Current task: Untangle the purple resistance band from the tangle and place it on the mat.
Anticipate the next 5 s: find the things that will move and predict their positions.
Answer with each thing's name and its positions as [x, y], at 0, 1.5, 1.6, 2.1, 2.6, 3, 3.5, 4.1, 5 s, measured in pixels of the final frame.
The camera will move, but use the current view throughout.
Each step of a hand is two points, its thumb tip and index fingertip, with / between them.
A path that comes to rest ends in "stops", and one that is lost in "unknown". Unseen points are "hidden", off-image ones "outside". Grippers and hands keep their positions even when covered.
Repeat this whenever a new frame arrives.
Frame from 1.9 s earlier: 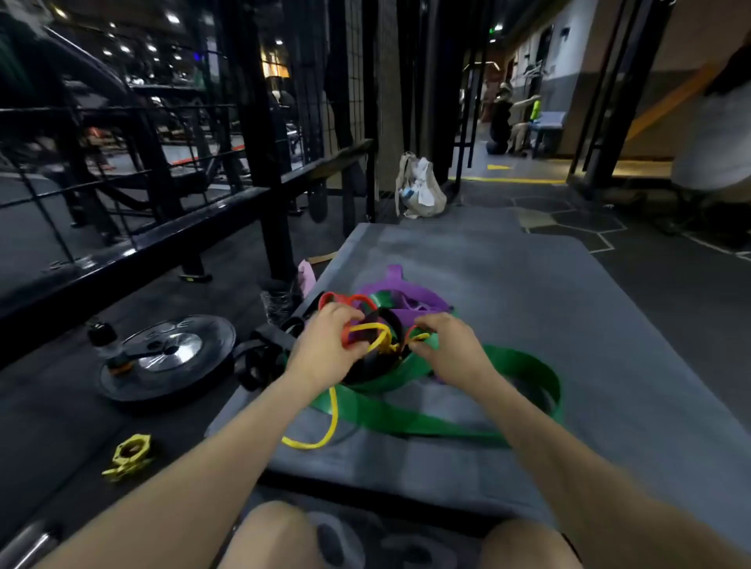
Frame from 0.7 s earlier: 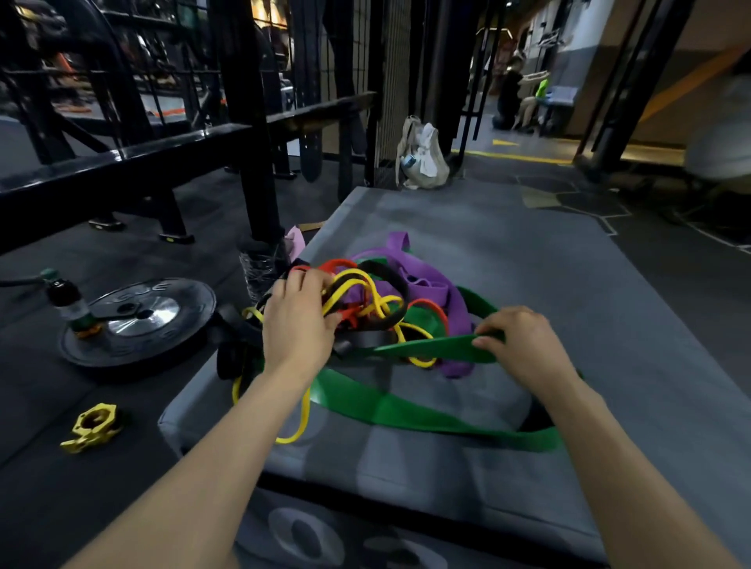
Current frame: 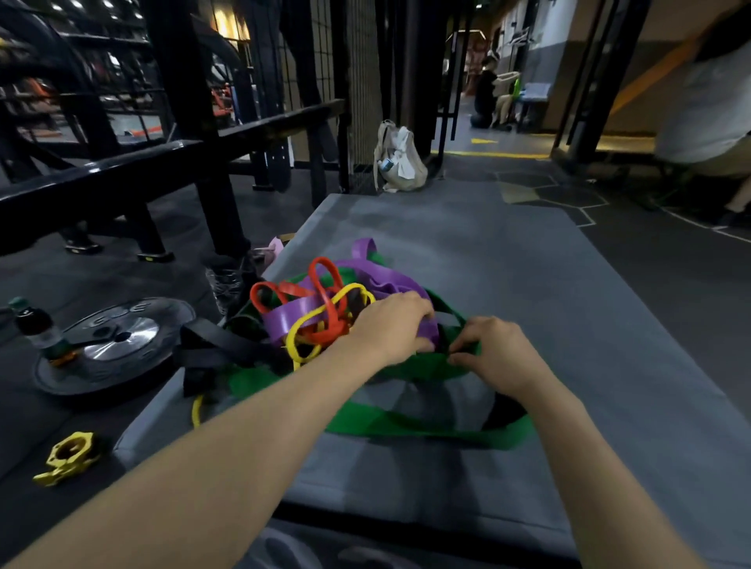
purple resistance band: [381, 282] [387, 237] [395, 272] [433, 290] [439, 315] [454, 242] [484, 152] [420, 264] [434, 207]
green resistance band: [405, 381] [395, 386] [401, 387] [407, 405] [421, 372] stops
red resistance band: [315, 305] [312, 344] [306, 346] [305, 305] stops
yellow resistance band: [317, 319] [305, 364] [313, 361] [291, 348] stops
left hand: [432, 341]/[428, 311] [371, 218]/[380, 211] [372, 250]/[369, 241] [440, 340]/[415, 343] [410, 307]/[396, 328] [398, 254]/[395, 241] [406, 268]/[402, 246] [369, 301]/[362, 280] [350, 242]/[328, 244]
right hand: [447, 354]/[447, 348] [444, 348]/[441, 345] [448, 351]/[444, 345] [471, 354]/[459, 350] [403, 359]/[405, 343] [453, 241]/[459, 246] [510, 117]/[509, 117] [503, 271]/[487, 259] [511, 177]/[502, 179]

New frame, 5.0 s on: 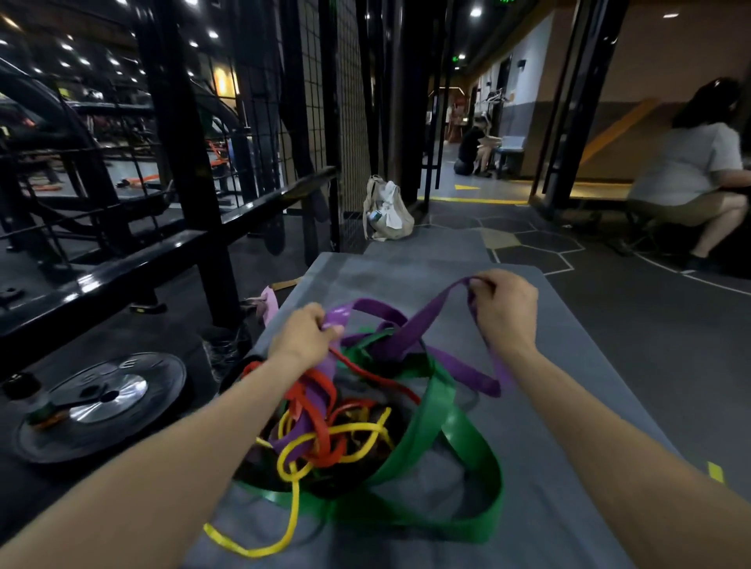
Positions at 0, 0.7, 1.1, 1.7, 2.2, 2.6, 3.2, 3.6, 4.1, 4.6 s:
purple resistance band: [411, 332] [328, 346] [259, 366] [304, 418] [155, 422] [239, 336] [343, 268] [344, 284] [389, 297] [406, 317]
red resistance band: [323, 411] [323, 411] [323, 411] [323, 411] [323, 411] [323, 411] [323, 411] [323, 411] [323, 411] [350, 405]
left hand: [341, 327]/[322, 333] [307, 301]/[313, 300] [318, 322]/[327, 307] [285, 421]/[268, 409] [295, 308]/[286, 305] [310, 366]/[291, 340] [301, 243]/[292, 242] [332, 222]/[331, 223] [374, 255]/[368, 255] [366, 347]/[354, 356]
right hand: [481, 276]/[474, 275] [436, 343]/[430, 315] [362, 300]/[356, 296] [409, 370]/[411, 333] [286, 370]/[303, 335] [360, 272]/[360, 295] [418, 249]/[417, 272] [373, 298]/[390, 276] [385, 272]/[401, 286] [425, 295]/[437, 303]

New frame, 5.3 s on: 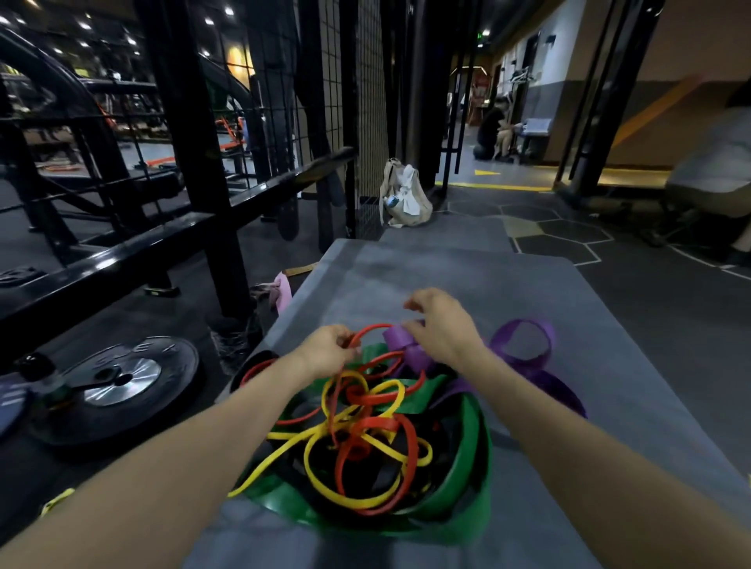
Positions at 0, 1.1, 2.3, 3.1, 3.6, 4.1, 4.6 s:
purple resistance band: [505, 358] [505, 358] [487, 446] [487, 462] [487, 462] [487, 462] [501, 527]
red resistance band: [361, 417] [372, 370] [380, 411] [392, 400] [366, 405] [393, 419] [390, 460]
left hand: [362, 350]/[361, 350] [383, 318]/[390, 306] [371, 233]/[379, 236] [439, 349]/[398, 360] [361, 296]/[380, 316] [327, 343]/[327, 352] [361, 345]/[354, 352]
right hand: [407, 320]/[405, 307] [433, 288]/[432, 293] [438, 383]/[443, 357] [443, 288]/[438, 280] [410, 350]/[407, 336] [546, 366]/[512, 369] [452, 409]/[440, 413]

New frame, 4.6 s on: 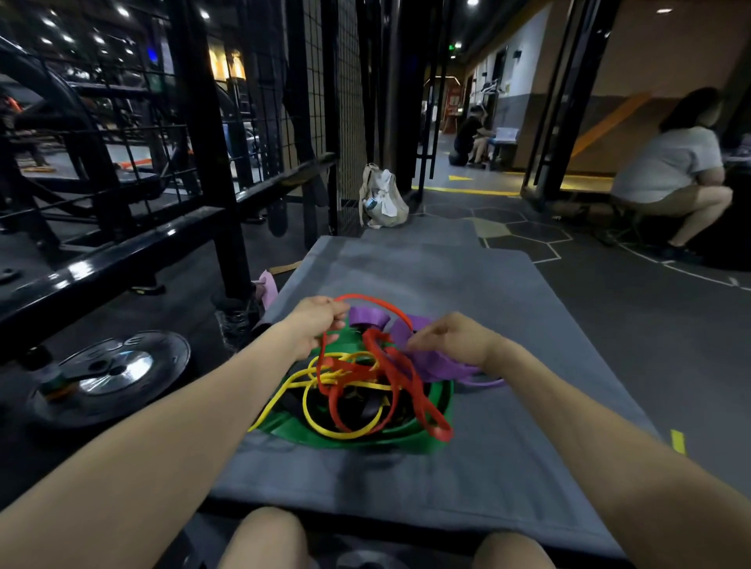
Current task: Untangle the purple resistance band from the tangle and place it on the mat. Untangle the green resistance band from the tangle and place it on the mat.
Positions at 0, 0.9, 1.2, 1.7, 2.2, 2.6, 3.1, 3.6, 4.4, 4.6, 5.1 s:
purple resistance band: [434, 361] [469, 270] [474, 269] [480, 292] [480, 305] [449, 338] [451, 321] [432, 266] [465, 318] stops
green resistance band: [381, 428] [381, 428] [381, 428] [381, 428] [381, 428] [381, 428] [381, 428] [381, 428] [381, 428] [381, 428] [366, 417]
red resistance band: [373, 370] [385, 293] [391, 281] [395, 307] [394, 330] [374, 342] [384, 335] [372, 316] [364, 353] stops
yellow resistance band: [332, 391] [332, 391] [332, 391] [332, 391] [332, 391] [332, 391] [332, 391] [332, 391] [344, 368] [333, 381] [310, 406]
left hand: [349, 305]/[345, 308] [381, 241]/[379, 252] [396, 194]/[398, 207] [368, 262]/[356, 284] [371, 291]/[362, 300] [332, 287]/[324, 304] [351, 280]/[339, 292] [336, 267]/[332, 288] [350, 328]/[349, 328] [341, 372]/[343, 368] [307, 431]/[303, 411]
right hand: [418, 346]/[409, 351] [444, 240]/[449, 230] [456, 212]/[457, 201] [473, 251]/[480, 245] [497, 264]/[497, 258] [457, 361]/[470, 347] [478, 327]/[474, 314] [461, 253]/[455, 245] [415, 346]/[415, 326] [390, 378]/[395, 370] [369, 449]/[359, 415]

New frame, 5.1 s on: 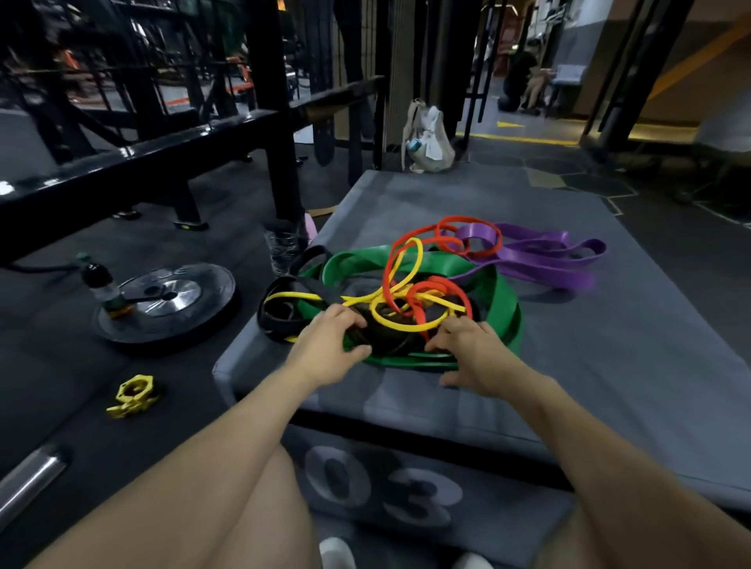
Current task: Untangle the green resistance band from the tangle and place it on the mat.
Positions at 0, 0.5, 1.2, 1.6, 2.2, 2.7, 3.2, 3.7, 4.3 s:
green resistance band: [422, 346] [431, 318] [444, 314] [425, 339] [470, 334] [470, 334] [470, 334] [470, 334] [451, 327]
yellow resistance band: [393, 297] [393, 297] [393, 297] [393, 297] [393, 297] [393, 297] [412, 248] [435, 253] [433, 268]
black resistance band: [340, 313] [340, 313] [340, 313] [340, 313] [365, 322] [350, 300] [390, 237] [415, 256] [416, 268]
left hand: [368, 349]/[363, 330] [395, 331]/[380, 313] [391, 310]/[388, 306] [369, 346]/[377, 317] [344, 336]/[295, 309] [347, 314]/[321, 289] [378, 247]/[358, 214] [412, 296]/[399, 273] [346, 304]/[337, 293]
right hand: [432, 373]/[421, 339] [468, 310]/[458, 299] [502, 309]/[494, 301] [456, 332]/[453, 332] [412, 351]/[414, 322] [384, 336]/[378, 320] [448, 278]/[421, 262] [429, 299]/[443, 244] [440, 286]/[451, 277]

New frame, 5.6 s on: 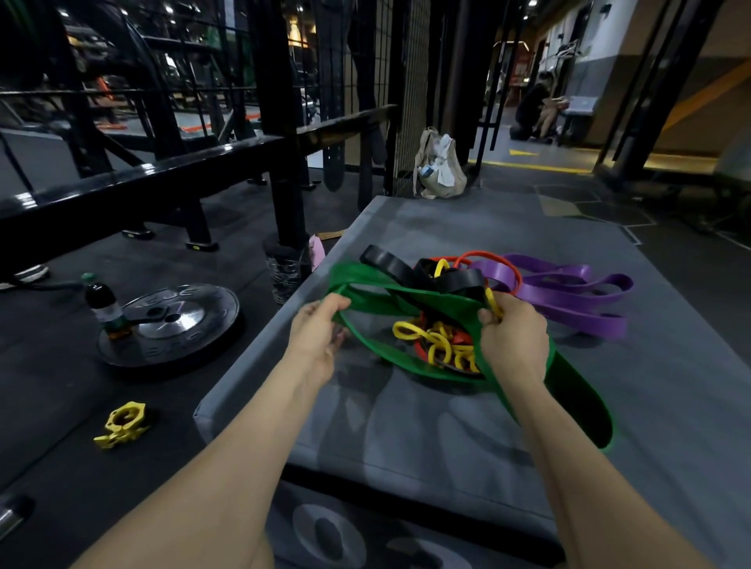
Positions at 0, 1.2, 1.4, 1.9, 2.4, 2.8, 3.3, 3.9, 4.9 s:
purple resistance band: [561, 292] [561, 292] [561, 292] [561, 292] [561, 292] [561, 292] [561, 292] [583, 284] [574, 288]
green resistance band: [446, 328] [432, 397] [427, 399] [418, 334] [435, 300] [432, 297] [436, 283] [504, 322] [514, 331]
black resistance band: [434, 282] [396, 332] [448, 361] stops
left hand: [349, 301]/[339, 302] [326, 359]/[324, 351] [318, 367]/[285, 352] [348, 331]/[311, 322] [395, 282]/[338, 233] [378, 242]/[371, 222] [431, 177]/[417, 197] [574, 320]/[554, 289] [547, 310]/[551, 291]
right hand: [488, 310]/[485, 302] [464, 322]/[458, 334] [426, 391]/[439, 369] [434, 323]/[437, 302] [489, 181]/[488, 167] [514, 209]/[522, 192] [552, 207]/[562, 207] [606, 240]/[632, 265] [608, 262]/[603, 274]

